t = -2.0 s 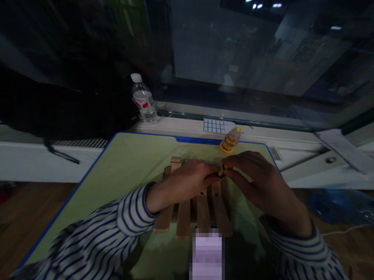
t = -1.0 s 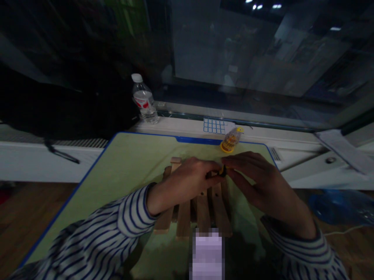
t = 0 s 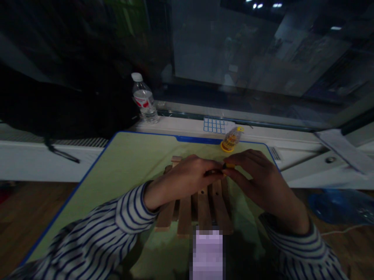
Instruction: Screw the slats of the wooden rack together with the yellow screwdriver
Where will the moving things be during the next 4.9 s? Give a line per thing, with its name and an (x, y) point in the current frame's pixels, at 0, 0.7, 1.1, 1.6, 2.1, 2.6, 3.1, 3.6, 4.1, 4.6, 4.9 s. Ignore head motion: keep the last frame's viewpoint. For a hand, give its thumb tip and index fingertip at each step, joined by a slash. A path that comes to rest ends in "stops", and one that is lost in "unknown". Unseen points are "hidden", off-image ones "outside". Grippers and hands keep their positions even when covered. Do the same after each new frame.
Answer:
right hand: (228, 173)/(226, 168) (234, 174)/(221, 165) (230, 173)/(224, 165) (229, 172)/(225, 166) (232, 175)/(223, 165) (228, 174)/(225, 167) (228, 173)/(224, 163) (229, 173)/(223, 164) (227, 172)/(227, 167) (230, 173)/(221, 161) (229, 174)/(222, 165)

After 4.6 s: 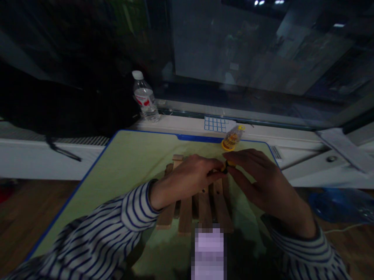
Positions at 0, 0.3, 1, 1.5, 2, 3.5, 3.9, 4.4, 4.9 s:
left hand: (223, 175)/(222, 174) (223, 176)/(224, 174) (224, 176)/(225, 174) (224, 176)/(220, 174) (205, 163)/(206, 164) (207, 165)/(206, 164) (210, 166)/(218, 162) (210, 165)/(217, 166) (211, 166)/(220, 165)

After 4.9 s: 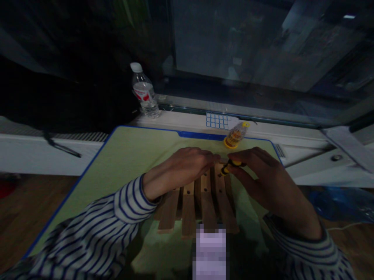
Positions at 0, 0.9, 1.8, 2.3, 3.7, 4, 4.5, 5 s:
right hand: (231, 171)/(227, 161) (232, 175)/(222, 159) (229, 170)/(234, 165) (227, 172)/(226, 163) (229, 175)/(232, 168) (228, 175)/(223, 161) (234, 174)/(225, 161) (231, 174)/(230, 164)

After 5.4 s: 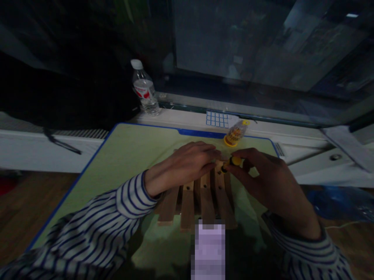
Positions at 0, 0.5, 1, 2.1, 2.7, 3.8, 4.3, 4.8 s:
left hand: (215, 165)/(222, 159) (226, 172)/(222, 163) (226, 170)/(224, 167) (225, 170)/(224, 165) (225, 168)/(223, 171) (226, 169)/(226, 165) (225, 169)/(224, 168) (226, 171)/(224, 165)
right hand: (229, 169)/(232, 159) (231, 166)/(227, 157) (231, 167)/(229, 159) (234, 168)/(225, 157) (230, 168)/(233, 159) (231, 168)/(226, 154) (229, 167)/(232, 159) (232, 168)/(226, 152)

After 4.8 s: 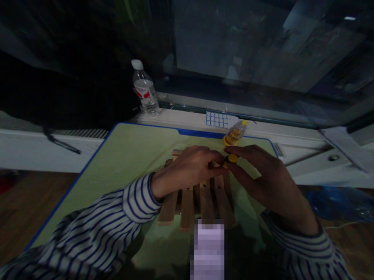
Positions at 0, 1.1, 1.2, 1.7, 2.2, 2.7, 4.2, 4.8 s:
right hand: (232, 168)/(226, 152) (231, 167)/(233, 159) (231, 167)/(233, 160) (235, 169)/(227, 160) (229, 167)/(230, 161) (232, 168)/(231, 151) (236, 169)/(229, 155) (232, 168)/(230, 161)

